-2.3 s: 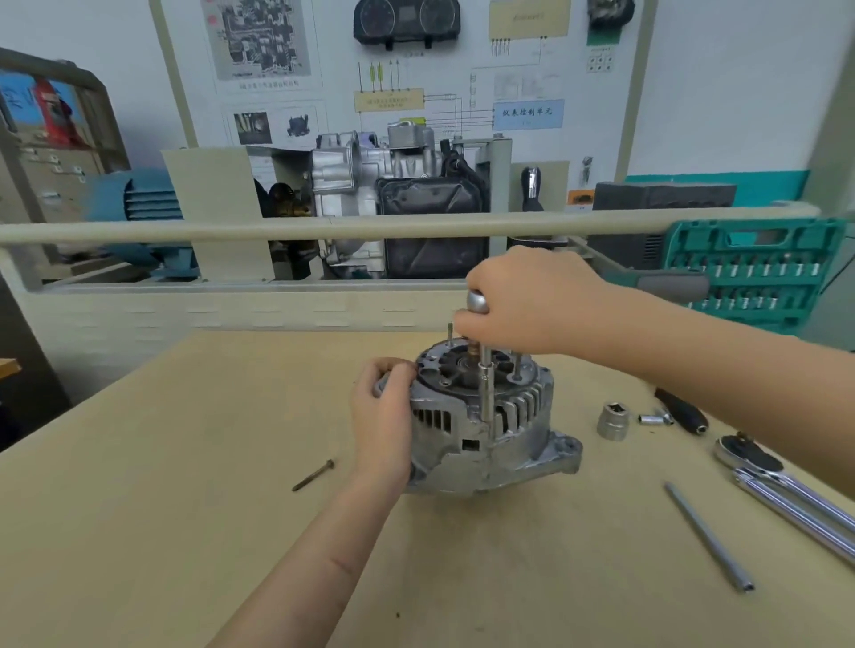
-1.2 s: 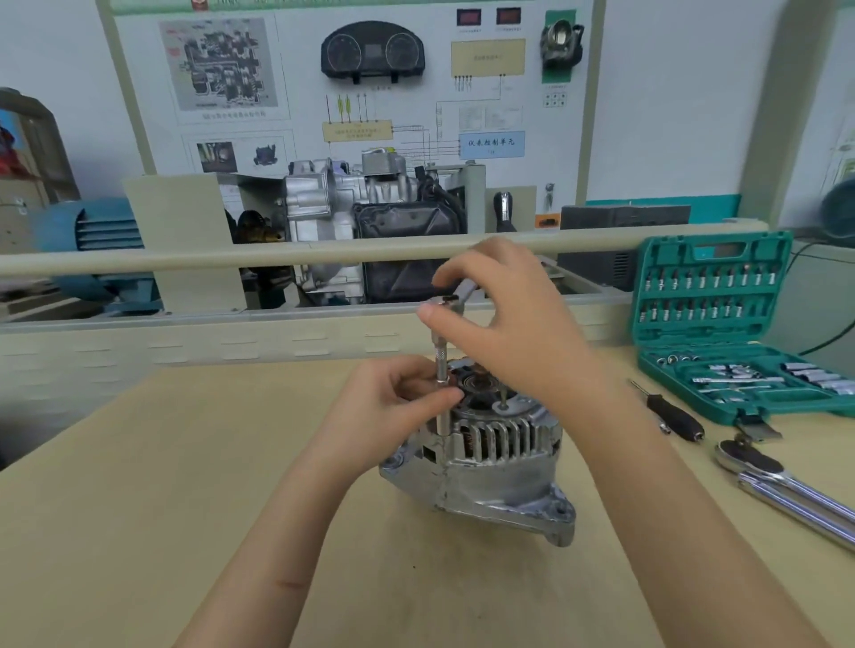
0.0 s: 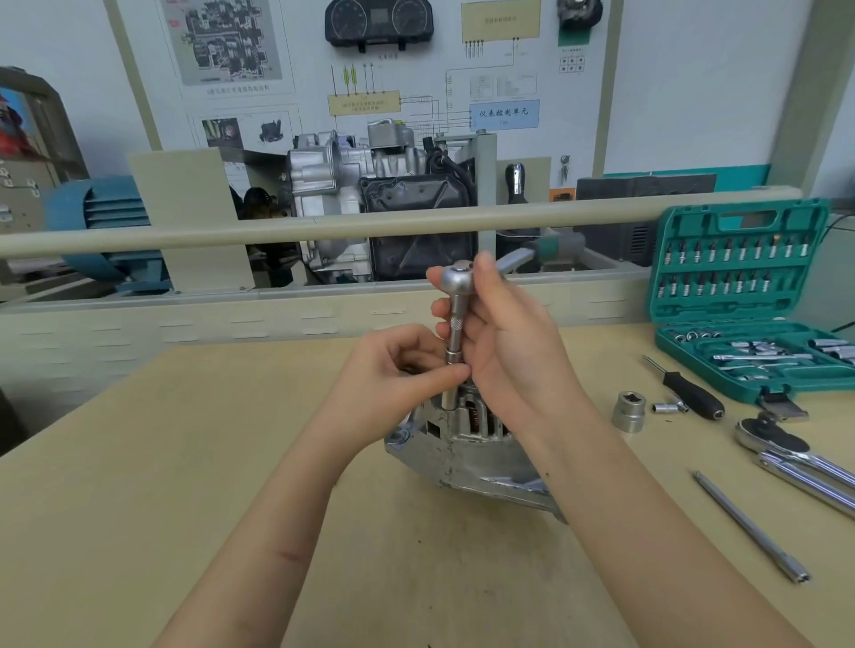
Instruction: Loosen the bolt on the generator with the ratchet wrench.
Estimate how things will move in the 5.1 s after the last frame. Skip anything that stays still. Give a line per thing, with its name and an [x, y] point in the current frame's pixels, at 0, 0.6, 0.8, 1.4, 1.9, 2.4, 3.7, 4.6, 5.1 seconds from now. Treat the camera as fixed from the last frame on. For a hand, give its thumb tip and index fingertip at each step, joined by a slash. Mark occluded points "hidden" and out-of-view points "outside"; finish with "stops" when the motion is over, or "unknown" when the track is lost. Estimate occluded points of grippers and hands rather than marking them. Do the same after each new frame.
ratchet wrench with green-gray handle and socket extension: [462, 278] [509, 276] [510, 275] [465, 278] [465, 277] [467, 276] [464, 277] [460, 276] [471, 273]
left hand: [464, 370]/[456, 366] [472, 375]/[460, 375] [468, 372]/[472, 370] [475, 379]/[485, 371] [476, 377]/[473, 373] [478, 378]/[471, 372] [475, 382]/[469, 377] [475, 383]/[468, 376] [475, 380]/[474, 369]
right hand: [467, 252]/[439, 267] [463, 252]/[452, 258] [473, 248]/[449, 262] [476, 247]/[436, 276] [474, 245]/[436, 271] [471, 246]/[439, 266] [477, 245]/[433, 274] [470, 246]/[425, 276] [484, 246]/[436, 271]

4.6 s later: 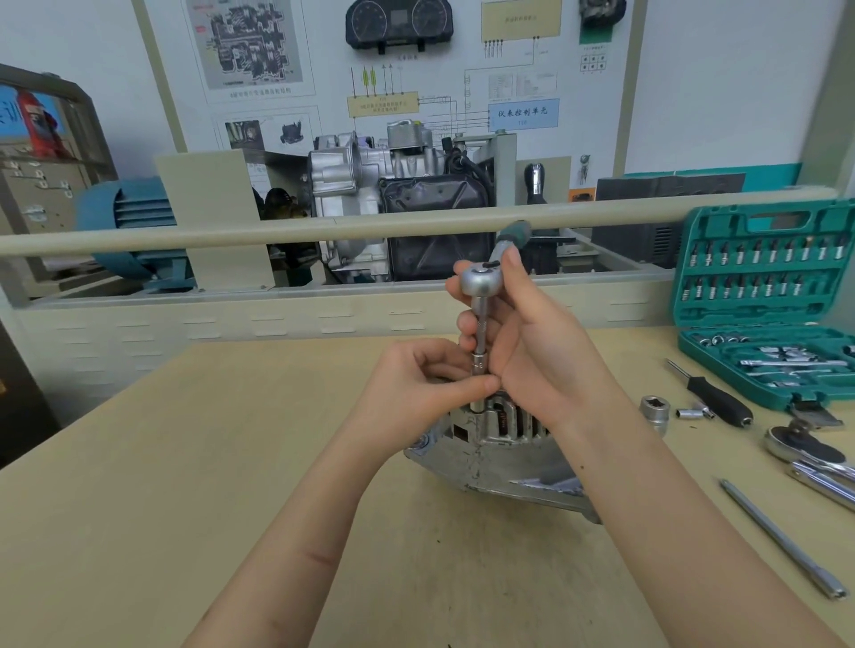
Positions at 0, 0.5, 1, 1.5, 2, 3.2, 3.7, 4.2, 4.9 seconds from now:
ratchet wrench with green-gray handle and socket extension: [485, 277] [496, 274] [493, 274] [490, 274] [489, 274] [491, 275] [485, 278] [491, 277] [541, 277]
right hand: [496, 247]/[450, 276] [509, 247]/[461, 272] [509, 249]/[464, 273] [506, 249]/[465, 271] [503, 251]/[464, 272] [500, 249]/[463, 276] [497, 247]/[459, 274] [506, 246]/[459, 271] [502, 254]/[473, 255]

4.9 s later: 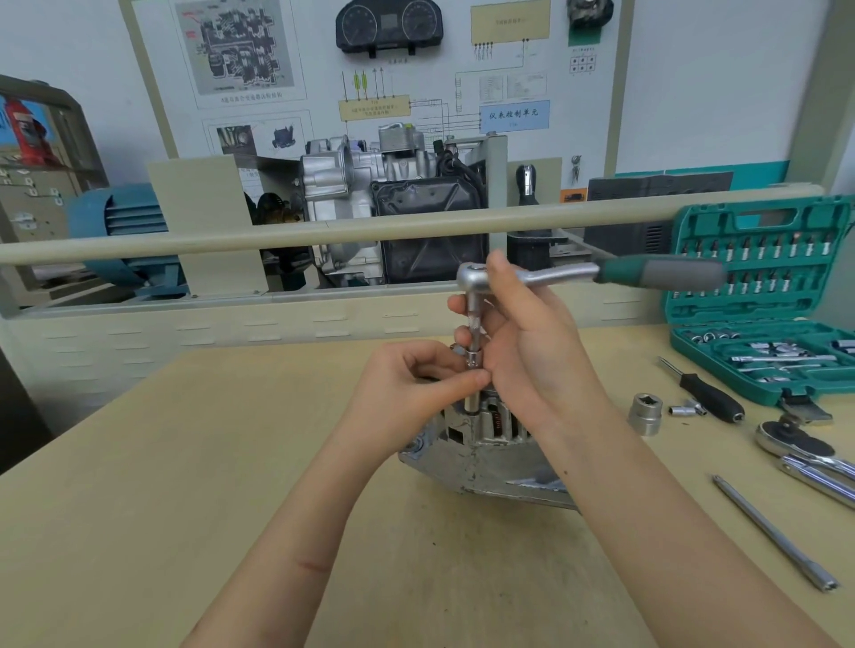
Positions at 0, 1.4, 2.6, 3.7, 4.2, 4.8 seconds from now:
ratchet wrench with green-gray handle and socket extension: [529, 278] [529, 274] [488, 274] [529, 271] [515, 273] [503, 269]
left hand: [487, 374]/[480, 378] [494, 373]/[496, 409] [493, 363]/[502, 378] [485, 362]/[494, 372] [490, 367]/[494, 372] [489, 366]/[481, 373]
right hand: [489, 255]/[461, 257] [494, 254]/[486, 262] [502, 248]/[457, 270] [497, 264]/[475, 265] [484, 272]/[471, 273] [485, 267]/[455, 271]

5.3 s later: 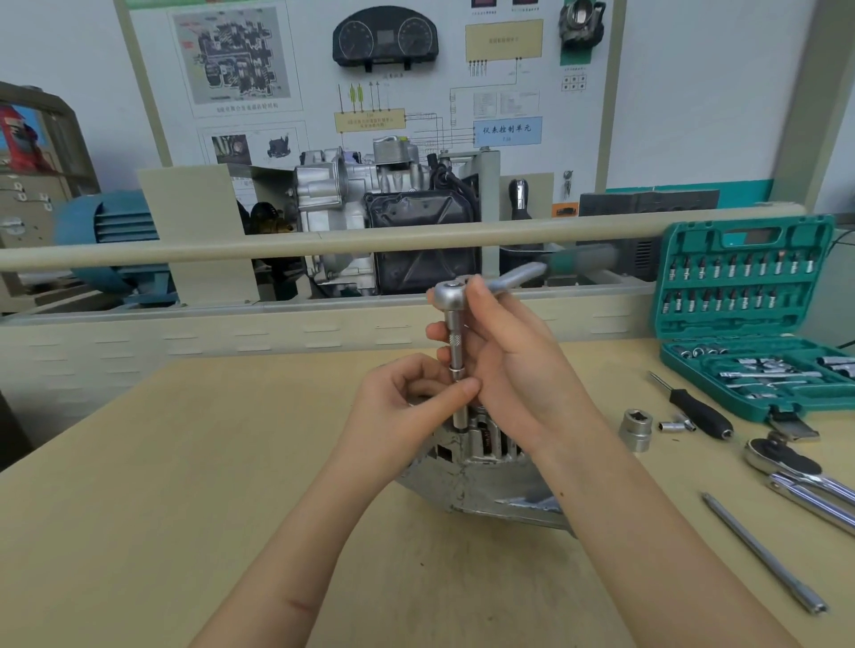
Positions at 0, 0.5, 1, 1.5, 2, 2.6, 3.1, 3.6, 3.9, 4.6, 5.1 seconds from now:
ratchet wrench with green-gray handle and socket extension: [490, 287] [464, 293] [464, 292] [467, 291] [469, 290] [494, 284] [519, 292] [524, 292] [476, 289] [521, 294] [507, 286]
left hand: [475, 381]/[468, 390] [481, 383]/[480, 387] [481, 388]/[479, 389] [478, 384]/[485, 384] [476, 386]/[483, 384] [482, 389]/[473, 395] [481, 386]/[473, 395] [488, 384]/[472, 396] [476, 386]/[483, 389] [486, 385]/[475, 398] [502, 385]/[478, 401]
right hand: [471, 280]/[442, 284] [476, 285]/[448, 287] [482, 281]/[441, 286] [486, 280]/[444, 284] [486, 278]/[441, 286] [472, 283]/[445, 287] [478, 281]/[461, 276] [479, 284]/[469, 278] [485, 268]/[448, 281] [478, 284]/[471, 276] [478, 286]/[467, 281]

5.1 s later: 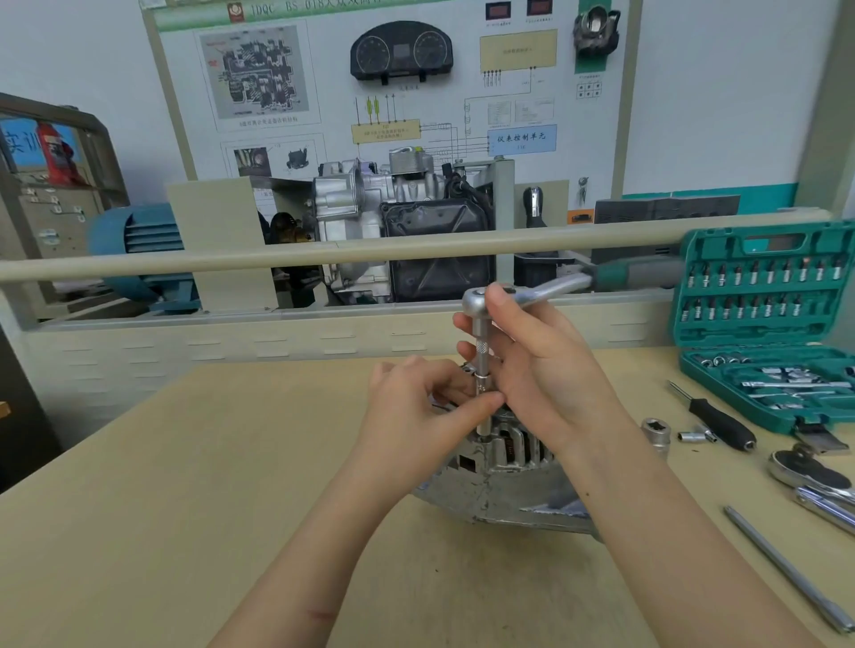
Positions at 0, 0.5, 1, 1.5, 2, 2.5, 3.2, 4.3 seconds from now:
ratchet wrench with green-gray handle and socket extension: [521, 295] [485, 300] [479, 301] [481, 301] [479, 299] [491, 297] [516, 292] [515, 294]
left hand: [516, 392]/[493, 408] [501, 387]/[491, 408] [497, 387]/[498, 390] [502, 387]/[492, 391] [502, 383]/[500, 376] [497, 387]/[507, 369] [501, 382]/[506, 382] [504, 378]/[500, 383]
right hand: [493, 295]/[481, 290] [495, 292]/[476, 289] [489, 292]/[467, 288] [490, 293]/[469, 290] [492, 293]/[462, 295] [506, 286]/[468, 293] [491, 293]/[479, 295] [490, 291]/[477, 294]

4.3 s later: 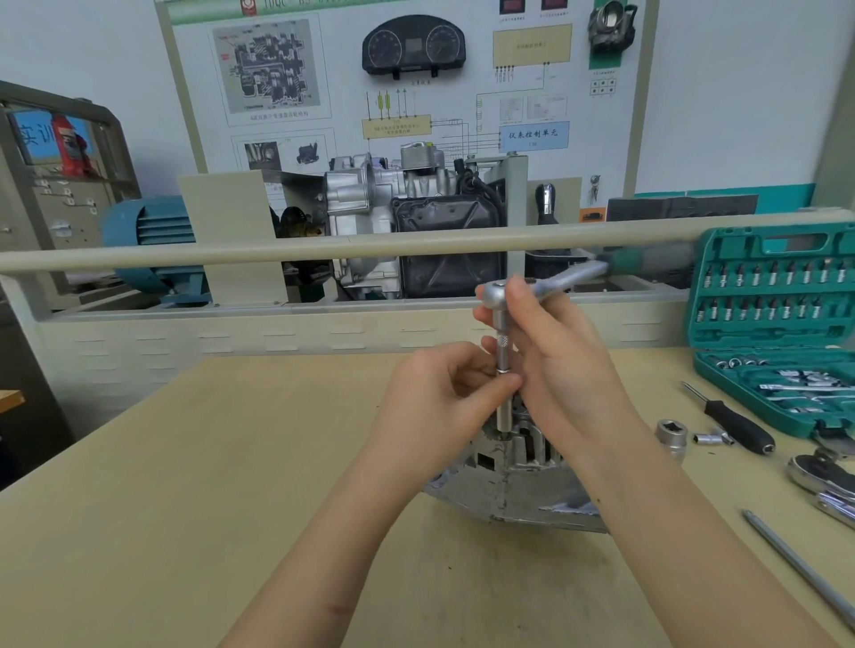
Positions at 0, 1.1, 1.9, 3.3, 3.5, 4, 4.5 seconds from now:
ratchet wrench with green-gray handle and socket extension: [538, 289] [561, 299] [554, 289] [550, 287] [566, 295] [563, 293] [574, 299]
left hand: [524, 374]/[521, 379] [530, 380]/[509, 381] [530, 380]/[518, 384] [530, 367]/[530, 374] [535, 370]/[518, 382] [532, 372]/[522, 372] [519, 367]/[534, 357]
right hand: [516, 285]/[499, 289] [506, 293]/[502, 285] [520, 283]/[501, 283] [518, 281]/[500, 292] [509, 290]/[507, 294] [511, 286]/[487, 295] [533, 278]/[511, 286]

